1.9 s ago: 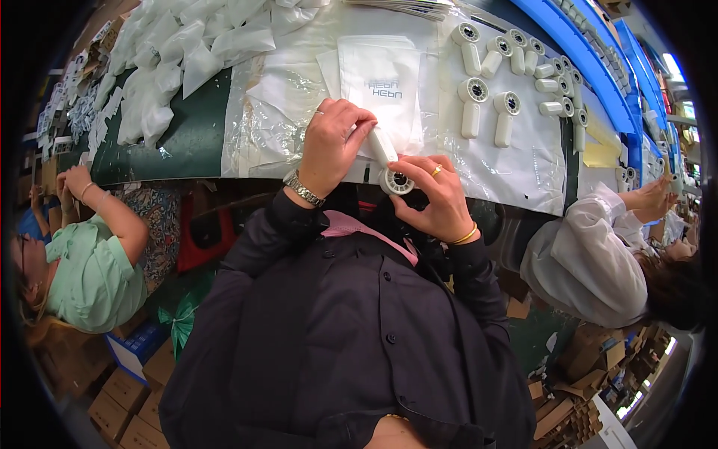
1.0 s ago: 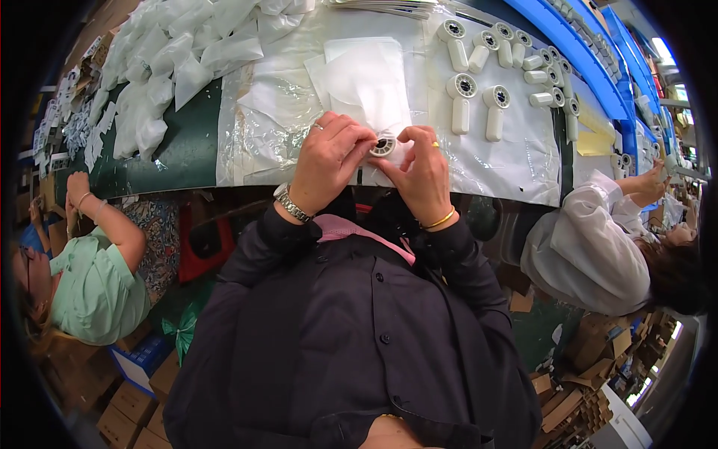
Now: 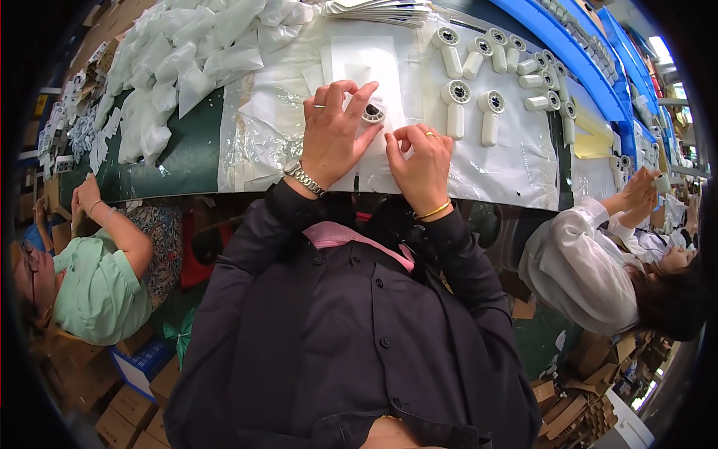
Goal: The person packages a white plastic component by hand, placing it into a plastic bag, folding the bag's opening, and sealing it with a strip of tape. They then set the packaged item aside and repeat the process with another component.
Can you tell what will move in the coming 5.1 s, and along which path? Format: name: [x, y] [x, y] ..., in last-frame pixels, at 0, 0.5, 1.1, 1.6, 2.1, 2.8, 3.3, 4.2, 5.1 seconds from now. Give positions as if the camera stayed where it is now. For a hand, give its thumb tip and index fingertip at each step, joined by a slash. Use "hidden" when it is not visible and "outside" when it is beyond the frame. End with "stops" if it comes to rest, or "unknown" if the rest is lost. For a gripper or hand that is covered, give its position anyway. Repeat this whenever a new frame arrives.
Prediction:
white plastic handheld fan: [371, 99] [369, 87] [367, 92] [367, 94] [368, 98] [359, 107] hidden hidden hidden
frosted plastic bag with logo: [369, 95] [378, 110] [375, 110] [376, 108] [373, 118] [366, 126] [371, 116] [262, 100] hidden
left hand: [374, 126]/[377, 83] [356, 149]/[344, 111] [348, 144]/[344, 160] [350, 148]/[352, 161] [346, 151]/[347, 163] [324, 163]/[340, 150] [343, 118]/[334, 128] [257, 112]/[236, 93] unknown
right hand: [386, 138]/[396, 140] [410, 167]/[417, 170] [357, 162]/[363, 159] [350, 164]/[359, 160] [399, 167]/[406, 162] [392, 164]/[387, 148] [388, 130]/[396, 146] [470, 149]/[472, 159] [457, 155]/[460, 175]

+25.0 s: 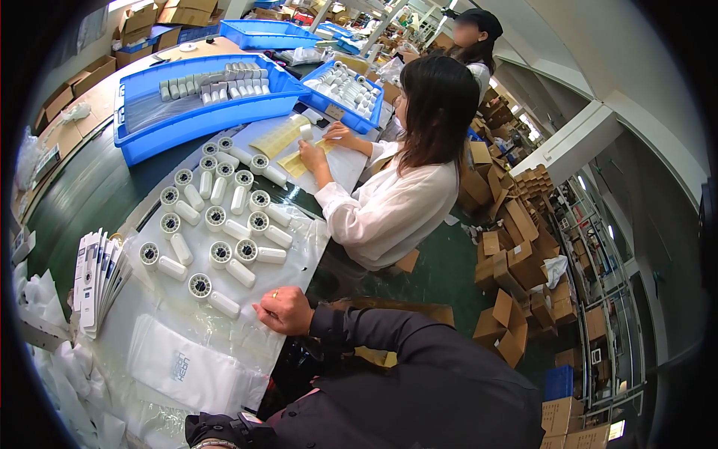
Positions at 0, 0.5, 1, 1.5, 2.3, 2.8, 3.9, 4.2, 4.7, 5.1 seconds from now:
white plastic handheld fan: [213, 294] [213, 294] [213, 294] [213, 294] [224, 316] [232, 323] [244, 389] [228, 387] [221, 384] [211, 381]
right hand: [256, 306]/[275, 312] [256, 305]/[276, 312] [253, 310]/[269, 315] [257, 305]/[271, 308] [222, 311]/[212, 297] [236, 339]/[224, 316] [270, 386]/[247, 379] [256, 388]/[235, 375] [236, 381]/[217, 360] [244, 368]/[230, 355]

